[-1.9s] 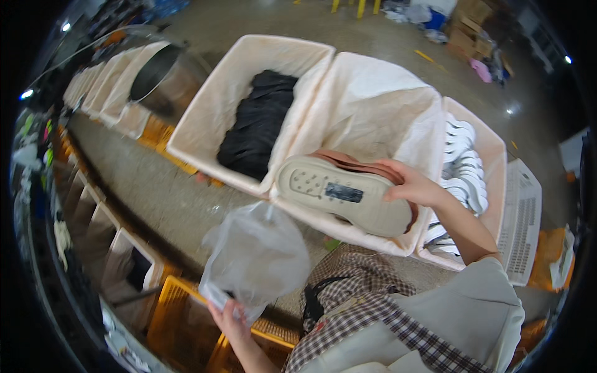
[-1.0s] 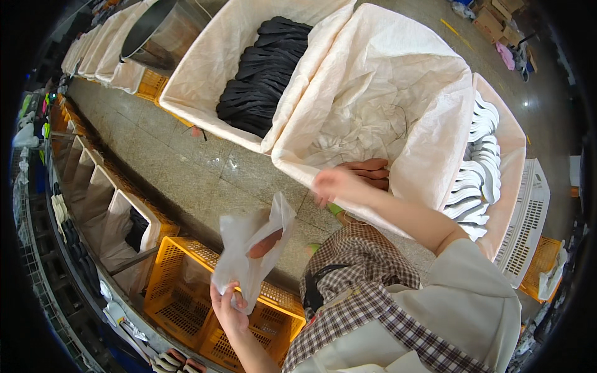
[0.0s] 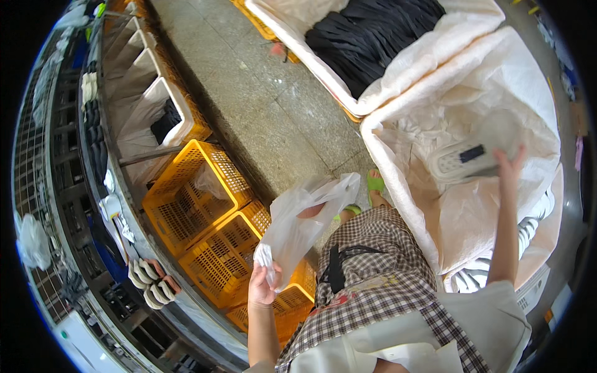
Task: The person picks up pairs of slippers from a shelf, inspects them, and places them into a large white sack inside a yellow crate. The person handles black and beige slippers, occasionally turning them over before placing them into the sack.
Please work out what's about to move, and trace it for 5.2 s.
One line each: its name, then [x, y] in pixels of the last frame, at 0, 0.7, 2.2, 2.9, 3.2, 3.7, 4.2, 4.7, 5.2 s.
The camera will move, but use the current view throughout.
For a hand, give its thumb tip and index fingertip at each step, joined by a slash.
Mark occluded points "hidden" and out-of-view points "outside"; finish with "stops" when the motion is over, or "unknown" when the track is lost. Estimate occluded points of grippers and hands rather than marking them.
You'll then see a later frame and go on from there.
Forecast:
clear plastic bag: [300, 222] [209, 308] [210, 314] [212, 320] [219, 325] [223, 328] [226, 349] [200, 343] [209, 322]
stack of beige and brown soles: [476, 152] [277, 230] hidden hidden hidden hidden hidden hidden hidden
small bunch of beige soles: hidden [152, 293] [152, 293] [152, 300] [144, 311] [155, 322] [203, 300] [244, 295] [206, 328]
left hand: [262, 267]/[265, 252] [242, 349]/[225, 301] [230, 346]/[233, 333] [230, 344]/[233, 329] [237, 346]/[236, 334] [239, 354]/[234, 338] [230, 365]/[220, 342] [216, 368]/[205, 342] [227, 354]/[225, 340]
right hand: [498, 152]/[510, 139] [285, 227]/[287, 214] [135, 283]/[136, 282] [158, 292]/[157, 291] [123, 301]/[123, 300] [126, 305]/[128, 304] [168, 277]/[171, 276] [235, 286]/[237, 284] [140, 277]/[144, 275]

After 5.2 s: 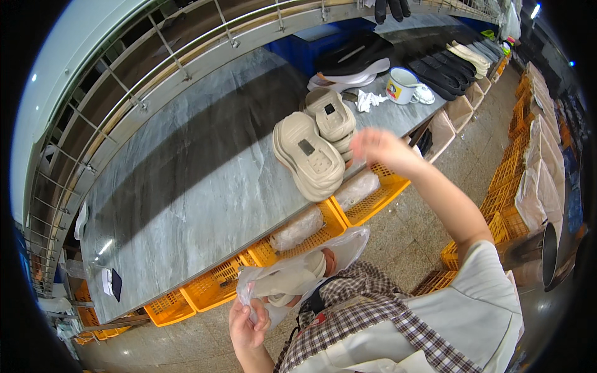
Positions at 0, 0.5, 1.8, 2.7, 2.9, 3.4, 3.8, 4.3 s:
clear plastic bag: [297, 275] [304, 260] [305, 280] [303, 250] [296, 256] [295, 266] [285, 302] [288, 299]
stack of beige soles with black inserts: [333, 118] [334, 130] [305, 283] [304, 247] [295, 253] hidden hidden hidden
stack of beige soles with black inserts: [308, 156] [308, 156] [308, 156] [312, 160] [321, 168] [304, 275] [295, 302] [288, 304]
left hand: [242, 307]/[252, 287] [266, 300]/[273, 284] [236, 304]/[264, 273] [265, 299]/[281, 271] [250, 301]/[267, 273] [229, 309]/[261, 283] [223, 322]/[254, 300] [245, 297]/[242, 290]
right hand: [364, 155]/[358, 156] [319, 99]/[316, 105] [330, 267]/[331, 262] [287, 124]/[287, 128] [312, 121]/[309, 123] [330, 249]/[330, 245] [329, 279]/[337, 266] [349, 315]/[346, 312]

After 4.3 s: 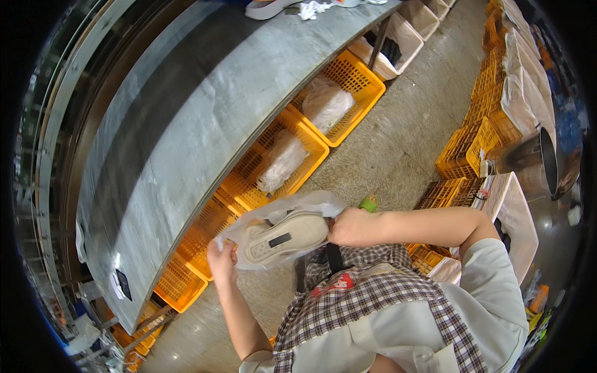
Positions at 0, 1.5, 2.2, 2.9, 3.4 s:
clear plastic bag: [278, 231] [488, 51] [494, 17] [494, 10] [497, 6]
stack of beige soles with black inserts: [283, 239] [480, 65] [486, 21] [489, 11] [492, 6]
left hand: [233, 242]/[229, 236] [487, 65]/[486, 63] [487, 8]/[487, 10] outside/[489, 2] outside
right hand: [349, 235]/[345, 232] [496, 56]/[496, 52] [511, 29]/[510, 28] [510, 32]/[509, 33] [513, 27]/[516, 31]

